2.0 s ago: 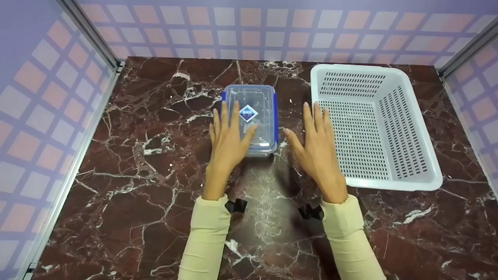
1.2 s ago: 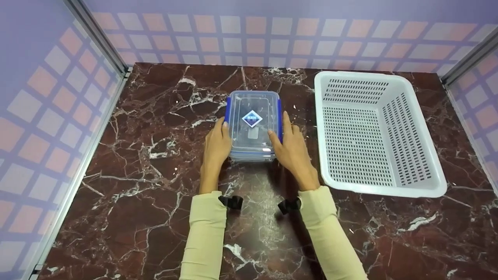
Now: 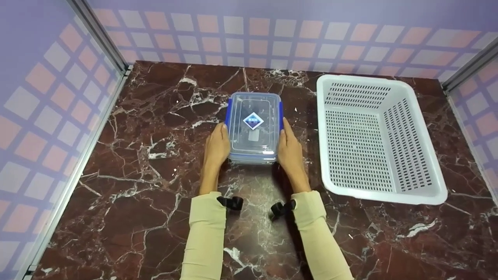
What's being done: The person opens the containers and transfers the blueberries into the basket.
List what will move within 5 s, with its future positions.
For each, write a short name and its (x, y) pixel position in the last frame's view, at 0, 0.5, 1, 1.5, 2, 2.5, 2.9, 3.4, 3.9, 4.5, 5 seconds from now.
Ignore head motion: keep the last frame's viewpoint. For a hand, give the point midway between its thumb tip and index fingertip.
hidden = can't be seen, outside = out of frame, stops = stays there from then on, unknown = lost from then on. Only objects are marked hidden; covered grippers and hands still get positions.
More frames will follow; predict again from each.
clear plastic lid with blue rim and diamond label: (254, 126) (254, 126) (254, 126) (254, 126) (254, 126) (254, 126) (255, 126) (252, 120) (239, 119) (226, 123) (209, 128)
left hand: (222, 121) (223, 126) (221, 129) (219, 129) (220, 124) (227, 123) (228, 123) (224, 119) (210, 119) (197, 123) (179, 127)
right hand: (281, 121) (282, 121) (283, 122) (288, 126) (287, 125) (279, 125) (278, 125) (276, 121) (263, 120) (249, 124) (231, 131)

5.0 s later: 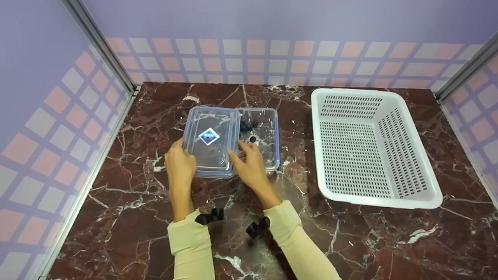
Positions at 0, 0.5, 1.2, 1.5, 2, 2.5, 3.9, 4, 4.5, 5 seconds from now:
clear plastic lid with blue rim and diamond label: (211, 141) (199, 145) (189, 152) (193, 159) stops
left hand: (183, 141) (171, 141) (162, 149) (167, 153) (171, 155) (172, 155) (226, 145) stops
right hand: (231, 143) (220, 149) (203, 162) (202, 167) (206, 169) (207, 169) (242, 126) (244, 124) (248, 127) (251, 134)

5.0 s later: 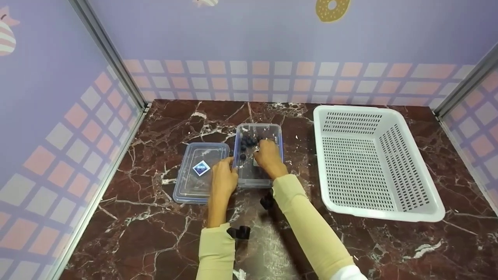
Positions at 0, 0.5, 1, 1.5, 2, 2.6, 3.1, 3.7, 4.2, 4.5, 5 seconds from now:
blueberry: hidden hidden hidden (255, 146) (263, 133) (296, 118) (322, 118) (334, 134) (333, 146) stops
right hand: (256, 149) (257, 149) (257, 149) (253, 144) (262, 131) (294, 117) (318, 116) (332, 132) (332, 146) (332, 146) (335, 132)

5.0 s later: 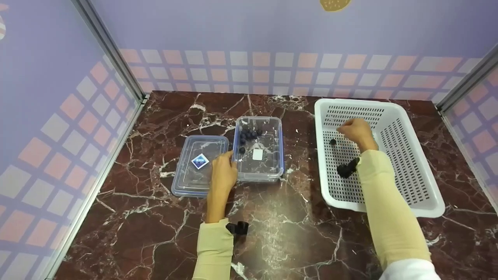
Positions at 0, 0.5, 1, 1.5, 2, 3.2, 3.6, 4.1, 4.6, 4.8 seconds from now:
right hand: (336, 126) (319, 103) (289, 102) (264, 114) (252, 124) (242, 146) (240, 147) (241, 147) (242, 143) (244, 141)

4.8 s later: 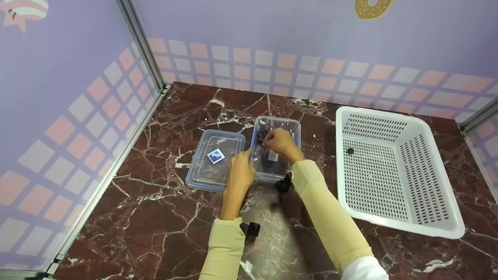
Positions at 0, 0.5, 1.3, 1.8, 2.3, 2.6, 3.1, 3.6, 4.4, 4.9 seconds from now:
blueberry: (264, 145) (272, 136) (295, 126) (315, 122) (333, 121) (348, 123) (358, 142) (360, 152) stops
right hand: (261, 141) (269, 133) (293, 122) (312, 118) (331, 117) (346, 119) (357, 137) (358, 149) (363, 142) (361, 133)

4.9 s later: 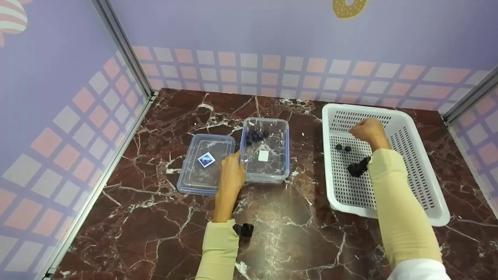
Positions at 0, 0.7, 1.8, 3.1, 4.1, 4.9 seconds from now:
right hand: (347, 129) (337, 115) (302, 109) (269, 122) (253, 134) (247, 141)

